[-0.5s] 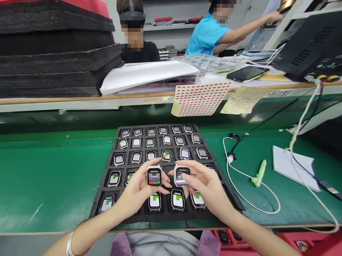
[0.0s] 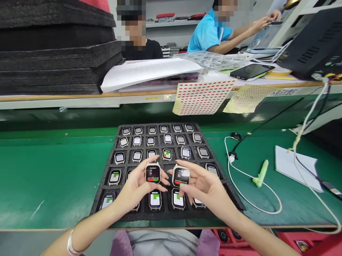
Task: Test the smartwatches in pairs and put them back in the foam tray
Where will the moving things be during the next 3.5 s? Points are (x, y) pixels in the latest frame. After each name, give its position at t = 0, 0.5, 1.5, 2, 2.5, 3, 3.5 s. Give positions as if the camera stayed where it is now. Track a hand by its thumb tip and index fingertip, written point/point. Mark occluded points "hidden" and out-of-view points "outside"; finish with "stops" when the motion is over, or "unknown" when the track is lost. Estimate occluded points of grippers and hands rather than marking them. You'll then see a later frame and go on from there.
silver smartwatch: (153, 174) (153, 175) (148, 174) hidden hidden hidden (170, 185)
silver smartwatch: (181, 176) (183, 179) (169, 174) (173, 175) stops
silver smartwatch: hidden hidden (191, 171) (191, 171) (195, 177) (198, 182) (197, 162)
silver smartwatch: (212, 171) (212, 171) (212, 171) (212, 171) (212, 171) (214, 179) (216, 164)
left hand: (161, 179)/(160, 155) (160, 177)/(160, 159) (155, 184)/(150, 157) (173, 154)/(175, 146) unknown
right hand: (180, 184)/(176, 161) (184, 177)/(178, 165) (171, 185)/(164, 165) (135, 198)/(128, 181) (174, 185)/(169, 166) (216, 189)/(219, 176) (215, 175)/(211, 153)

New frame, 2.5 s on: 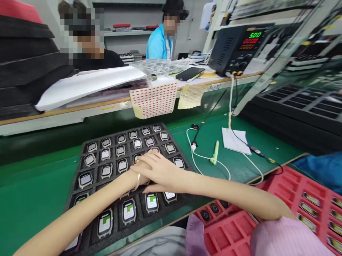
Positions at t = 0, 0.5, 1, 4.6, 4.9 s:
silver smartwatch: (161, 171) (166, 175) (150, 159) (98, 182) (143, 178)
silver smartwatch: (179, 163) (180, 168) (175, 155) (164, 165) (166, 169)
right hand: (142, 186)/(134, 169) (182, 175)/(183, 163) (174, 164)/(170, 145) (165, 173)/(160, 150) (164, 169)/(159, 155)

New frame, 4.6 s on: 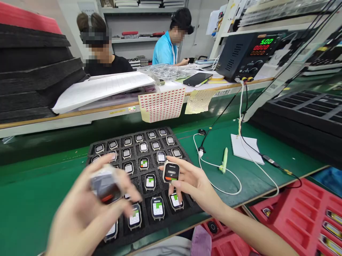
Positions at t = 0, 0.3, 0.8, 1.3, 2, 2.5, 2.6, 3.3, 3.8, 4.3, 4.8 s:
silver smartwatch: (106, 186) (150, 185) (147, 181) (145, 183) (147, 182) (161, 174) (168, 172) (168, 202) stops
silver smartwatch: (171, 172) (173, 176) (174, 179) (176, 184) (175, 184) (183, 167) (185, 168) (194, 198) stops
silver smartwatch: (161, 158) (161, 158) (161, 158) (161, 158) (161, 158) (161, 158) (161, 158) (162, 163) (166, 177) (153, 170) (150, 172)
silver smartwatch: (177, 153) (177, 153) (177, 153) (177, 153) (177, 153) (177, 153) (177, 153) (177, 157) (183, 173) (176, 168) (174, 167)
black foam tray: (137, 179) (137, 179) (137, 179) (137, 179) (137, 179) (137, 179) (137, 179) (139, 182) (139, 196) stops
left hand: (134, 191)/(129, 163) (162, 194)/(159, 169) (153, 180)/(156, 166) (156, 191)/(155, 168) (157, 188)/(155, 166) (166, 182)/(164, 161) (171, 181)/(170, 165) (166, 167)/(164, 160) (170, 184)/(169, 176) (156, 175)/(158, 166) (153, 180)/(156, 163)
right hand: (172, 180)/(167, 156) (171, 177)/(166, 162) (175, 187)/(168, 163) (177, 180)/(168, 168) (175, 199)/(168, 167) (184, 174)/(178, 159) (187, 176)/(179, 161) (180, 164)/(172, 156) (188, 178)/(180, 167) (175, 180)/(174, 163) (172, 164)/(173, 161)

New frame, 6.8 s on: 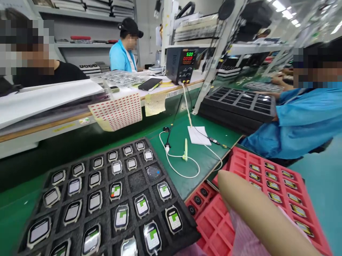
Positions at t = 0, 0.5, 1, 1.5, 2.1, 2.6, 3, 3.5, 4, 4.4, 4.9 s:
silver smartwatch: hidden hidden (76, 202) (98, 192) (99, 189) (97, 190) (96, 192) (105, 189) (134, 176) (130, 176) (130, 176)
silver smartwatch: hidden hidden (142, 173) (136, 179) (132, 182) (136, 184) (135, 187) (145, 182) (152, 170) (153, 168) (153, 166)

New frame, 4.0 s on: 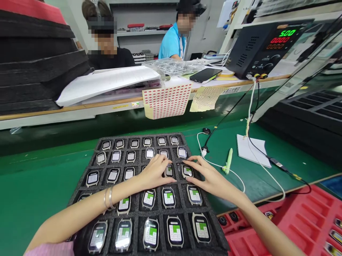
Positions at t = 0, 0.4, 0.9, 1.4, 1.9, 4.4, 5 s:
silver smartwatch: (129, 174) (129, 174) (135, 181) (135, 175) (130, 164) hidden hidden
silver smartwatch: (147, 174) (147, 174) (149, 175) (151, 173) (158, 160) hidden hidden
left hand: (176, 183)/(176, 165) (126, 177)/(134, 169) (130, 190)/(134, 180) (136, 182)/(135, 171) (134, 174)/(134, 156) unknown
right hand: (188, 176)/(182, 162) (165, 173)/(160, 166) (151, 181)/(150, 174) (148, 181)/(146, 166) (152, 170)/(152, 150) unknown

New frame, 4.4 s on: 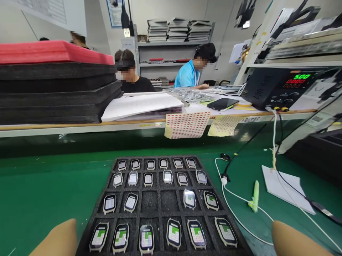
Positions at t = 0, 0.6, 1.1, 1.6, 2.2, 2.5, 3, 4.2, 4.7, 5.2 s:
silver smartwatch: hidden hidden (145, 181) (153, 189) (151, 188) (151, 188) (150, 187) (144, 203) stops
silver smartwatch: hidden hidden (178, 184) (180, 189) (178, 191) (180, 194) (176, 193) hidden (159, 199) (159, 199)
silver smartwatch: (130, 202) (130, 202) (130, 202) (130, 202) (130, 202) (130, 202) (130, 202) (130, 202) (132, 202) (133, 210)

